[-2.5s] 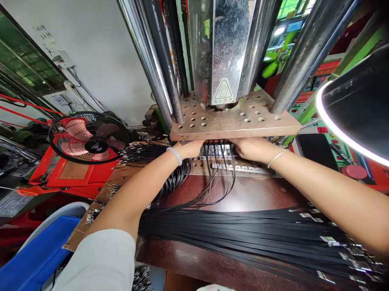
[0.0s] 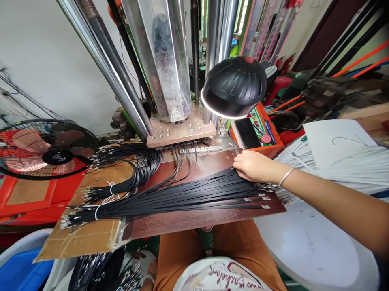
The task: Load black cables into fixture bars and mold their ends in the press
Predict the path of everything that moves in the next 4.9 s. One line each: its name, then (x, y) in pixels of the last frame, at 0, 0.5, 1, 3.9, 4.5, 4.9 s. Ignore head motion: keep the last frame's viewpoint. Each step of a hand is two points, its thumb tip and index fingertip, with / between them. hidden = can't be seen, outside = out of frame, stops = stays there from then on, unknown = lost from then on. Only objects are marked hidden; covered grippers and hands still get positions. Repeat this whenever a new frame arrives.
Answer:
long bundle of black cables: (173, 199) (173, 199) (173, 199) (173, 200) (184, 198) (167, 201)
right hand: (236, 169)/(240, 171) (235, 164)/(240, 167) (237, 170)/(235, 172) (235, 177)/(231, 174) (224, 152)/(222, 150) (232, 156)/(230, 157)

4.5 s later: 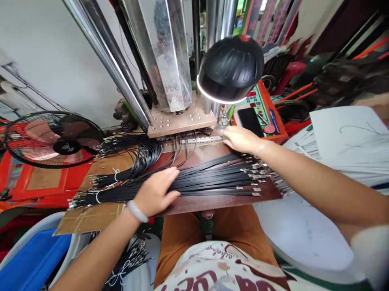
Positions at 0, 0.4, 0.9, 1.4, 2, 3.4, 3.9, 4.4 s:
long bundle of black cables: (182, 183) (166, 187) (163, 184) (161, 184) (180, 180) stops
slotted metal fixture bar: (202, 140) (202, 140) (202, 140) (202, 140) (202, 140) (200, 162) (206, 162) (210, 162)
small bunch of black cables: hidden hidden hidden (214, 160) (226, 153) (184, 145) (181, 146) (202, 167)
left hand: (172, 188)/(172, 171) (208, 174)/(206, 161) (203, 164)/(203, 162) (203, 168)/(200, 164) (230, 160)/(216, 158) (202, 137)/(202, 136) (198, 137)/(198, 135) (199, 155)/(204, 156)
right hand: (225, 141)/(223, 139) (232, 145)/(231, 146) (230, 158)/(230, 159) (253, 144)/(252, 139) (278, 159)/(277, 160) (205, 150)/(204, 138) (227, 154)/(219, 139) (221, 150)/(216, 150)

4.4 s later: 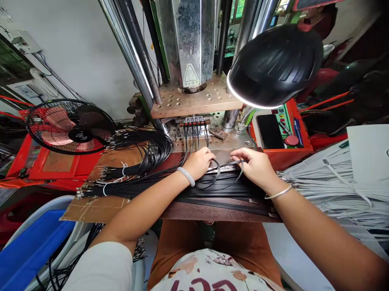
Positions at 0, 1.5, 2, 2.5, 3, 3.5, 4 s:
slotted metal fixture bar: (222, 169) (221, 168) (213, 169) (217, 169) (226, 168) (224, 167) (220, 167)
small bunch of black cables: (213, 173) (222, 188) (214, 191) stops
left hand: (210, 159)/(216, 161) (214, 167)/(213, 169) (205, 161)/(211, 163) (209, 166)/(214, 167) (204, 163)/(209, 161) (202, 165)/(210, 167) (205, 167)/(211, 169)
right hand: (236, 158)/(230, 157) (234, 165)/(229, 168) (222, 169)/(220, 171) (231, 171)/(223, 166) (262, 172)/(261, 174) (272, 177)/(275, 180) (237, 161)/(236, 164)

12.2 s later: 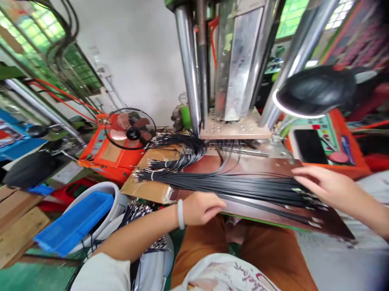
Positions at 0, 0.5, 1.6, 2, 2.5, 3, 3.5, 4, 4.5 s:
long bundle of black cables: (228, 185) (219, 180) (224, 182) (241, 178) stops
small bunch of black cables: hidden hidden hidden hidden hidden (266, 168) (270, 162) (263, 171) (258, 175)
left hand: (220, 211)/(227, 210) (252, 203)/(254, 177) (167, 165)/(165, 157) (194, 163)/(195, 158) (247, 184)/(237, 179) (267, 176)/(258, 173) (264, 169)/(260, 168) (255, 178)/(247, 177) (248, 181)/(242, 178)
right hand: (296, 176)/(290, 176) (281, 154)/(276, 149) (286, 201)/(290, 207) (301, 177)/(304, 178) (290, 150)/(292, 139) (321, 148)/(313, 147) (289, 159)/(282, 153) (305, 163)/(301, 160) (296, 164)/(292, 161)

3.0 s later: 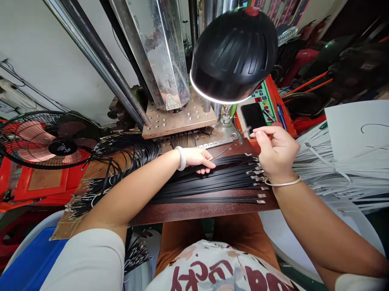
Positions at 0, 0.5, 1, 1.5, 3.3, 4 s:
small bunch of black cables: (216, 162) (217, 155) (216, 162) (213, 167) hidden (188, 153)
left hand: (218, 169)/(210, 168) (215, 162)/(211, 162) (210, 171)/(203, 173) (204, 176)/(199, 174) (198, 154)/(213, 154) (204, 143)/(206, 145)
right hand: (259, 131)/(253, 131) (232, 150)/(226, 144) (248, 150)/(244, 145) (240, 153)/(237, 149) unknown

